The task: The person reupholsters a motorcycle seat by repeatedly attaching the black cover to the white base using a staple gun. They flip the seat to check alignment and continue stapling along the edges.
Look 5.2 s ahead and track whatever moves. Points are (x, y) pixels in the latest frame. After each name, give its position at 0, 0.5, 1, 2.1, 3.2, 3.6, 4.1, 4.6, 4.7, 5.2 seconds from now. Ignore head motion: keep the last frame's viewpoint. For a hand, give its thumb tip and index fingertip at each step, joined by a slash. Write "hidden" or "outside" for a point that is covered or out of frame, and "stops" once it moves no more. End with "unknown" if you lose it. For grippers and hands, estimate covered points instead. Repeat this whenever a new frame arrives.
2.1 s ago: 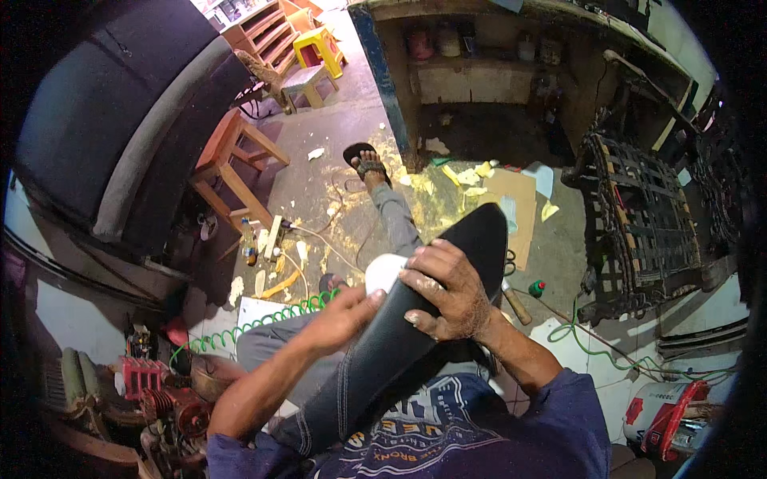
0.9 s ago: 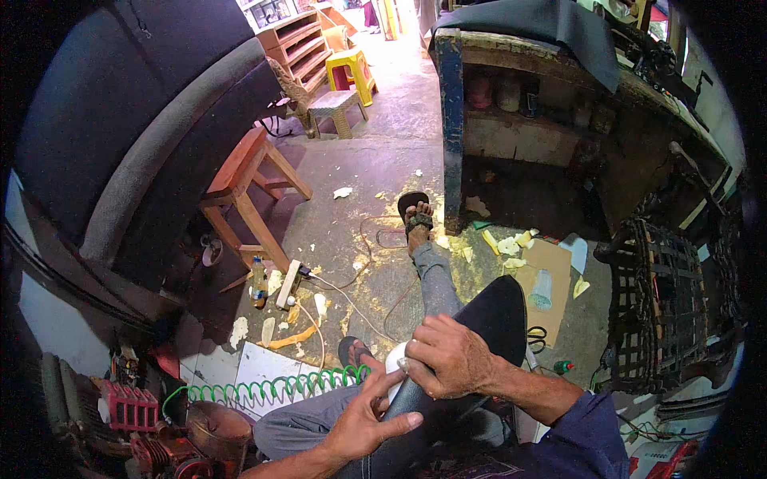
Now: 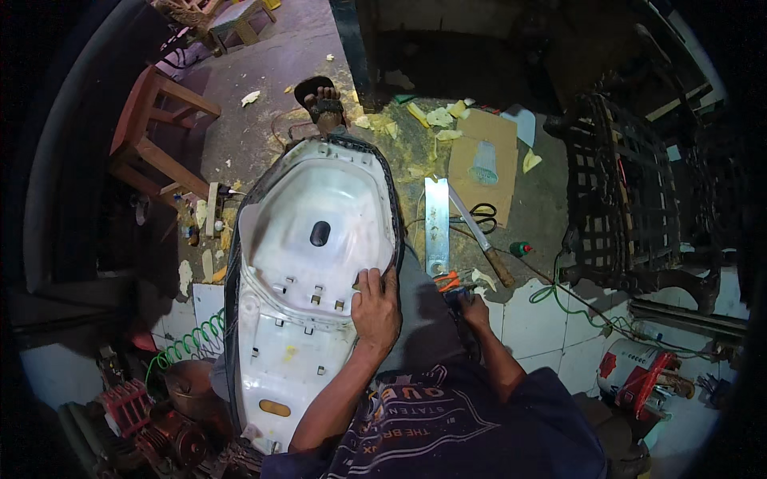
blue pneumatic staple gun: (464, 297) (457, 302) (456, 298) (428, 236) (430, 238) (425, 240) (428, 236) (427, 245) stops
left hand: (389, 293)/(389, 271) (390, 291)/(390, 270) (390, 291)/(390, 268) (393, 288)/(393, 268) (394, 285)/(392, 262) (395, 287)/(393, 267) (395, 282)/(391, 264) (399, 282)/(394, 264) (400, 283)/(395, 266) (392, 291)/(387, 271)
right hand: (457, 296)/(469, 300) (453, 302)/(463, 312) (450, 308)/(464, 309) (435, 259)/(448, 247) (427, 264)/(448, 254) (426, 262)/(444, 250) (428, 261)/(444, 249) (425, 268)/(440, 255) (425, 272)/(444, 264) (429, 269)/(442, 257)

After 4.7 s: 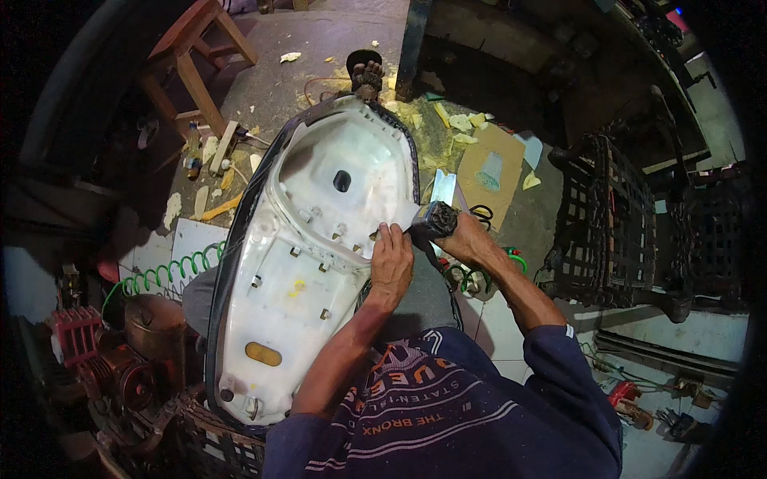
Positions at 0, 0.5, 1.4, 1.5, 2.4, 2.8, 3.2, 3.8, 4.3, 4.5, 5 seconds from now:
blue pneumatic staple gun: (436, 222) (436, 222) (431, 230) (430, 228) (430, 239) (436, 244) (426, 244) (433, 247) (420, 251) stops
left hand: (403, 249)/(401, 232) (394, 255)/(393, 235) (395, 257)/(389, 243) (393, 257)/(388, 247) (397, 274)/(390, 261) (400, 271)/(394, 255) (403, 272)/(395, 265) (372, 279)/(371, 251) (374, 281)/(374, 254) (375, 279)/(376, 251) (370, 277)/(369, 245)
right hand: (431, 241)/(447, 240) (434, 240)/(446, 234) (421, 245)/(433, 232) (425, 248)/(437, 238) (433, 261)/(444, 253) (436, 262)/(444, 251) (424, 260)/(430, 250) (432, 265)/(441, 256) (420, 271)/(435, 266) (415, 266)/(427, 260) (418, 274)/(429, 266)

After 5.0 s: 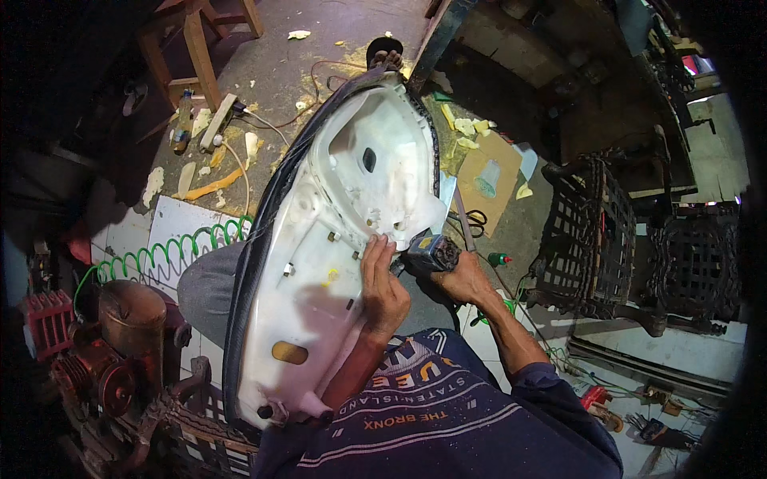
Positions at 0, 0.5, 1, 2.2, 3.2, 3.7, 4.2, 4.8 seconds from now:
motorcycle seat with black cover and white base: (334, 237) (337, 232) (331, 231) (328, 237) (326, 232) (326, 231) (317, 230) (396, 187)
blue pneumatic staple gun: (431, 254) (440, 248) (456, 305) (493, 301) (493, 301) (493, 301) (493, 301) hidden
orange-handled pliers: (443, 266) (443, 266) (443, 266) (426, 242) (429, 231) (433, 236) (451, 280) (464, 279)
left hand: (386, 274)/(390, 242) (384, 272)/(390, 241) (401, 266)/(399, 253) (396, 283)/(393, 268) (396, 280)/(395, 267) (396, 281)/(398, 269) (402, 242)/(399, 201) (393, 200)/(366, 148)
right hand: (430, 274)/(438, 266) (437, 272)/(442, 266) (445, 316)/(453, 309) (443, 246)/(440, 239) (443, 231)/(437, 228) (445, 251)/(434, 244) (441, 289)/(447, 286) (424, 232)/(423, 219)

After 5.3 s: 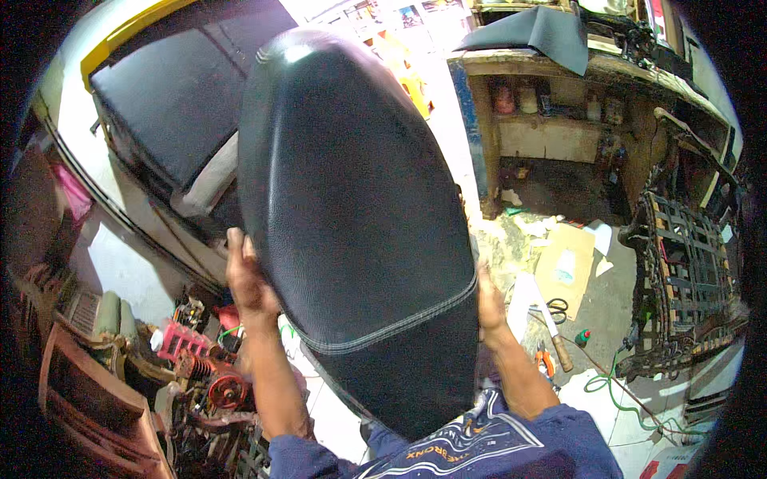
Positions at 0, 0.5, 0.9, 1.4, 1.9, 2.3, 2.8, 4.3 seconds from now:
motorcycle seat with black cover and white base: (360, 234) (416, 306) (406, 289) (417, 296) (415, 331) (415, 327) (418, 334) (336, 351)
left hand: (237, 231)/(265, 214) (291, 310)/(305, 298) (299, 324)/(315, 307) (339, 360)/(355, 341) (428, 321)/(398, 282) (469, 309)/(441, 276) (386, 289)/(373, 271) (294, 324)/(288, 319)
right hand: (480, 261)/(452, 263) (460, 231)/(463, 247) (532, 242)/(522, 233) (553, 199)/(571, 216) (552, 238)/(558, 241) (578, 246)/(579, 248) (582, 261)/(581, 261) (315, 318)/(335, 312)

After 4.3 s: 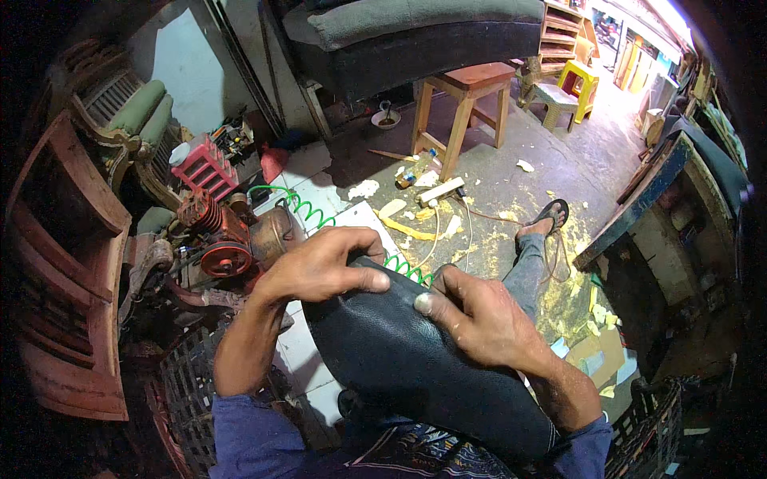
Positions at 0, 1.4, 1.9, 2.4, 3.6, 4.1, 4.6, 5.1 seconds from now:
motorcycle seat with black cover and white base: (419, 359) (473, 343) (475, 363) (490, 295) (484, 310) (485, 314) (484, 321) (497, 325)
blue pneumatic staple gun: hidden hidden hidden hidden hidden (540, 403) (527, 397) (519, 409)
left hand: (386, 288)/(374, 266) (439, 246)/(417, 256) (372, 252)/(355, 261) (443, 354)/(433, 338) (480, 417)/(490, 392) (479, 423)/(484, 406) (476, 426)/(485, 402) (477, 424)/(486, 400)
right hand: (425, 308)/(446, 306) (515, 353)/(541, 318) (598, 425)/(595, 406) (562, 271)/(546, 253) (498, 437)/(503, 447) (538, 423)/(545, 423) (523, 414)/(533, 411) (512, 427)/(520, 415)

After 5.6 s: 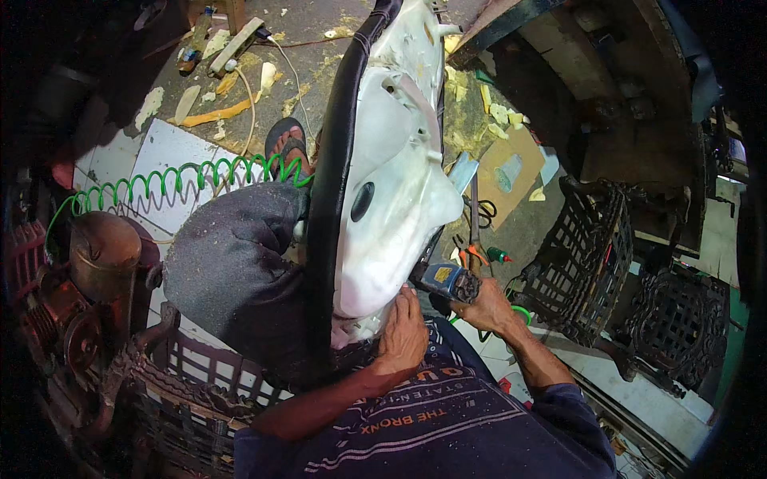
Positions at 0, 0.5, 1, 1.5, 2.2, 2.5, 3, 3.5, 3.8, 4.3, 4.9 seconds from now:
motorcycle seat with black cover and white base: (378, 177) (376, 176) (377, 173) (374, 179) (376, 174) (377, 172) (375, 170) (384, 167) (383, 169) (380, 166) (384, 162)
blue pneumatic staple gun: (449, 283) (444, 293) (441, 299) (446, 311) (439, 309) (433, 311) (428, 317) (464, 323) (447, 343) (443, 344) (429, 328)
left hand: (415, 316)/(407, 286) (412, 325)/(402, 291) (401, 342)/(390, 310) (399, 345)/(393, 311) (388, 345)/(388, 315) (386, 348)/(387, 322) (374, 348)/(381, 319) (377, 351)/(382, 325) (399, 343)/(398, 325) (399, 328)/(397, 316) (386, 324)/(389, 309)
right hand: (452, 306)/(457, 289) (448, 315)/(454, 303) (448, 322)/(454, 313) (447, 333)/(449, 321) (441, 334)/(444, 320) (438, 332)/(442, 321) (438, 339)/(439, 326) (457, 352)/(461, 335) (447, 366)/(450, 336) (441, 364)/(442, 329) (438, 349)/(439, 338)

